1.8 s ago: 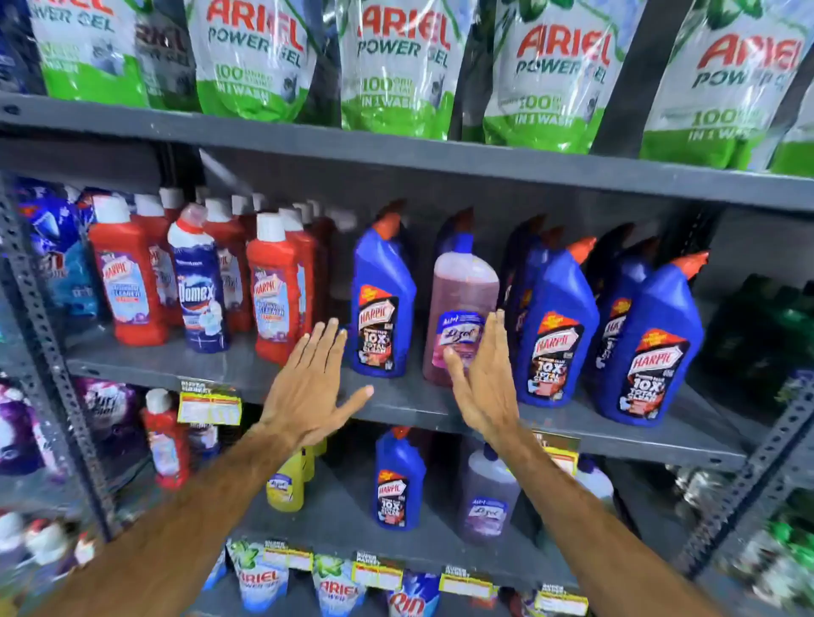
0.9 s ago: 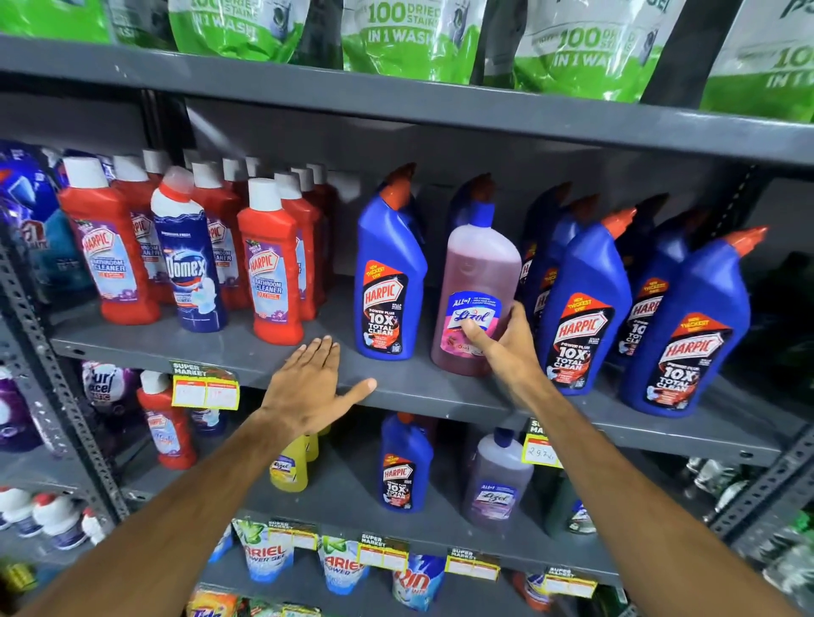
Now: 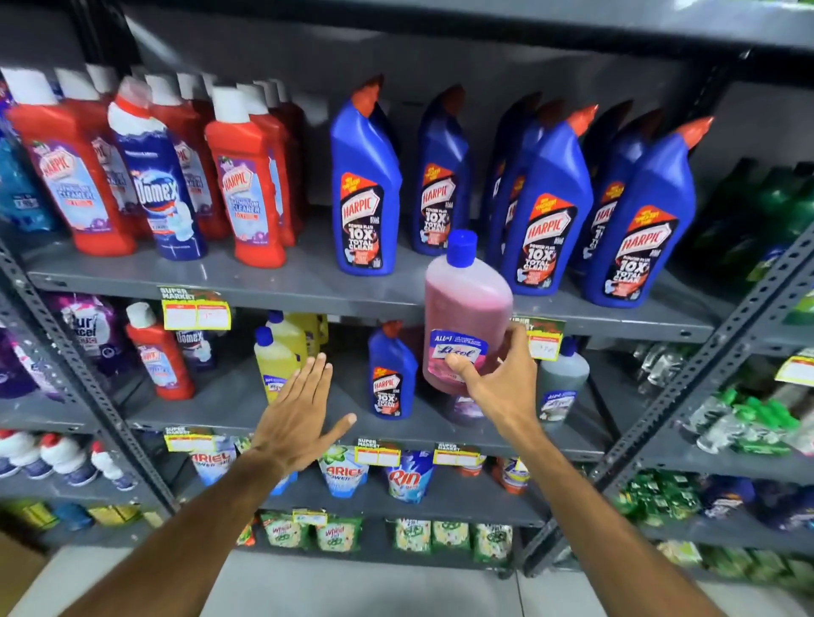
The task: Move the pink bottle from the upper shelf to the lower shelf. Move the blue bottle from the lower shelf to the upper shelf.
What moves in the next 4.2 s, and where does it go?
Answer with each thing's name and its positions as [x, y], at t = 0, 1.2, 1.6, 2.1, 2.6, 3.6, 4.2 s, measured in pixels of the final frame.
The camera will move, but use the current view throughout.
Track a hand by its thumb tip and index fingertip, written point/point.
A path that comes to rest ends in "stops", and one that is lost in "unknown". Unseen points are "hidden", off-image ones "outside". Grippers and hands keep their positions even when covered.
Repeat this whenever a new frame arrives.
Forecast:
pink Lizol bottle: [466, 315] [436, 376] stops
blue Harpic bottle with orange cap: [390, 371] [390, 371] [390, 371] [384, 368] [385, 385] [439, 205] [441, 210]
left hand: [352, 415]/[324, 363] [369, 434]/[340, 401] [369, 430]/[340, 402] [368, 431]/[341, 401] [364, 431]/[335, 391] [360, 291]/[310, 246] [367, 293]/[322, 255]
right hand: [444, 359]/[488, 332] [419, 401]/[448, 398] [401, 403]/[437, 387] [375, 363]/[393, 341] [377, 384]/[396, 368] [419, 164]/[451, 134] [425, 181]/[448, 149]

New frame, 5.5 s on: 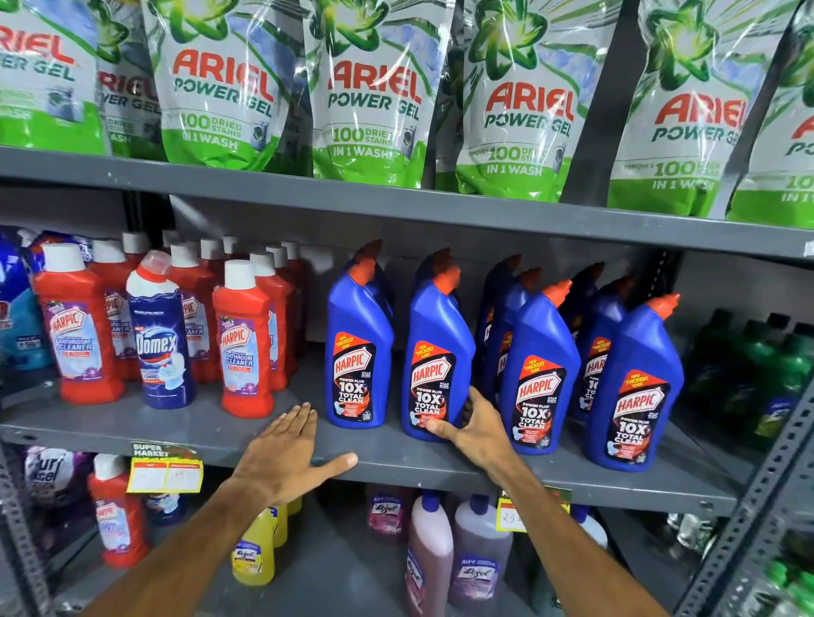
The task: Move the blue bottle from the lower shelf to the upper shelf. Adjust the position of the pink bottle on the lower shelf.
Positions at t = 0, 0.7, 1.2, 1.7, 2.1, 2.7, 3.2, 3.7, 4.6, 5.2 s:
pink Lizol bottle: [429, 557] [429, 557] [429, 557] [429, 550] [431, 544] [388, 523] [387, 523] [386, 525] [389, 531] [389, 531]
blue Harpic bottle with orange cap: [436, 356] [436, 354] [451, 364] stops
left hand: [354, 456]/[311, 405] [354, 455]/[311, 405] [350, 590]/[329, 511] outside/[321, 576] outside/[319, 572] outside/[321, 569] outside/[321, 571] outside/[321, 569] outside/[301, 584] [158, 576]/[94, 510]
right hand: [423, 429]/[446, 394] [423, 426]/[445, 392] [446, 518]/[459, 492] [412, 603]/[440, 582] [407, 591]/[435, 577] [380, 578]/[397, 553] [381, 580]/[396, 552] [378, 582]/[395, 551] [390, 614]/[420, 583] [218, 517]/[220, 491]

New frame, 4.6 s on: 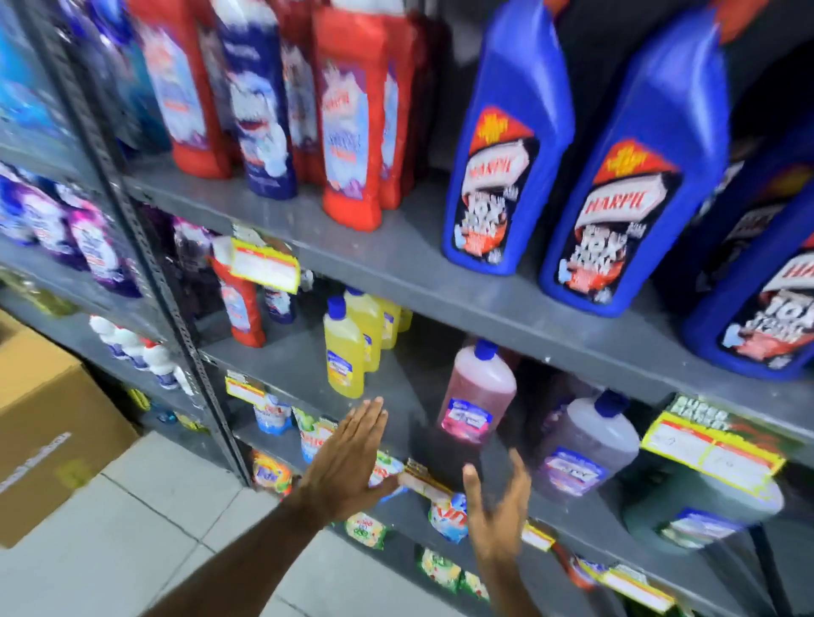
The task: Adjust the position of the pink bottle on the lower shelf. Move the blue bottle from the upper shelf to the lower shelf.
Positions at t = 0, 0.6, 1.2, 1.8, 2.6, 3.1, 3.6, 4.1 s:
dark blue Domex bottle: [258, 102] [258, 102] [258, 102] [278, 111] [176, 185] [212, 308] [290, 311] [301, 296]
left hand: [403, 473]/[384, 409] [240, 355]/[184, 272] [170, 212]/[146, 145] [174, 212]/[168, 164] [154, 297]/[145, 241] [207, 354]/[193, 309] [248, 361]/[222, 334] [248, 359]/[223, 336]
right hand: [467, 468]/[504, 451] [301, 316]/[306, 289] [257, 146]/[315, 120] [244, 153]/[283, 137] [157, 242]/[187, 208] [208, 349]/[230, 321] [284, 343]/[305, 330] [294, 328]/[322, 318]

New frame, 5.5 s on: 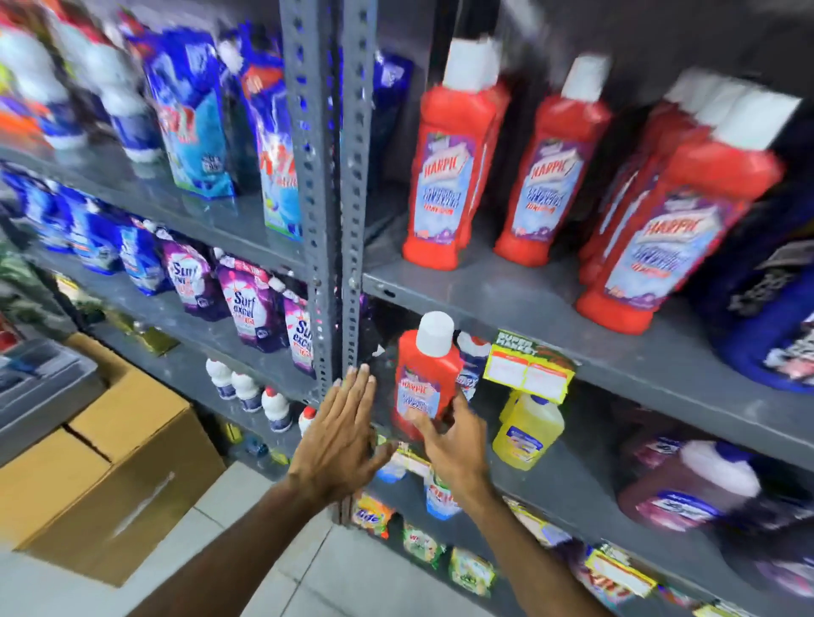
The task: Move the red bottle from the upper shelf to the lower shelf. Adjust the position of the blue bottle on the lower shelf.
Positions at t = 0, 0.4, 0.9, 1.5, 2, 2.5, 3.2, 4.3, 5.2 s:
dark blue Domex bottle: [472, 365] [472, 365] [472, 365] [472, 365] [472, 365] [472, 365] [472, 365] [472, 365] [418, 362]
red Harpic bottle with white cap: [426, 379] [470, 274] [513, 206] [517, 204] [525, 208] [523, 208] [523, 206] [536, 238] [536, 238]
left hand: [398, 438]/[368, 379] [421, 321]/[383, 250] [446, 297]/[400, 241] [449, 299]/[401, 254] [448, 299]/[400, 255] [448, 300]/[402, 255] [448, 296]/[401, 253] [417, 432]/[386, 393] [418, 434]/[384, 392]
right hand: [409, 414]/[426, 392] [445, 323]/[470, 294] [491, 245]/[524, 217] [490, 262]/[526, 225] [494, 271]/[526, 236] [495, 269]/[529, 238] [495, 271]/[531, 236] [445, 409]/[478, 391] [405, 400]/[422, 387]

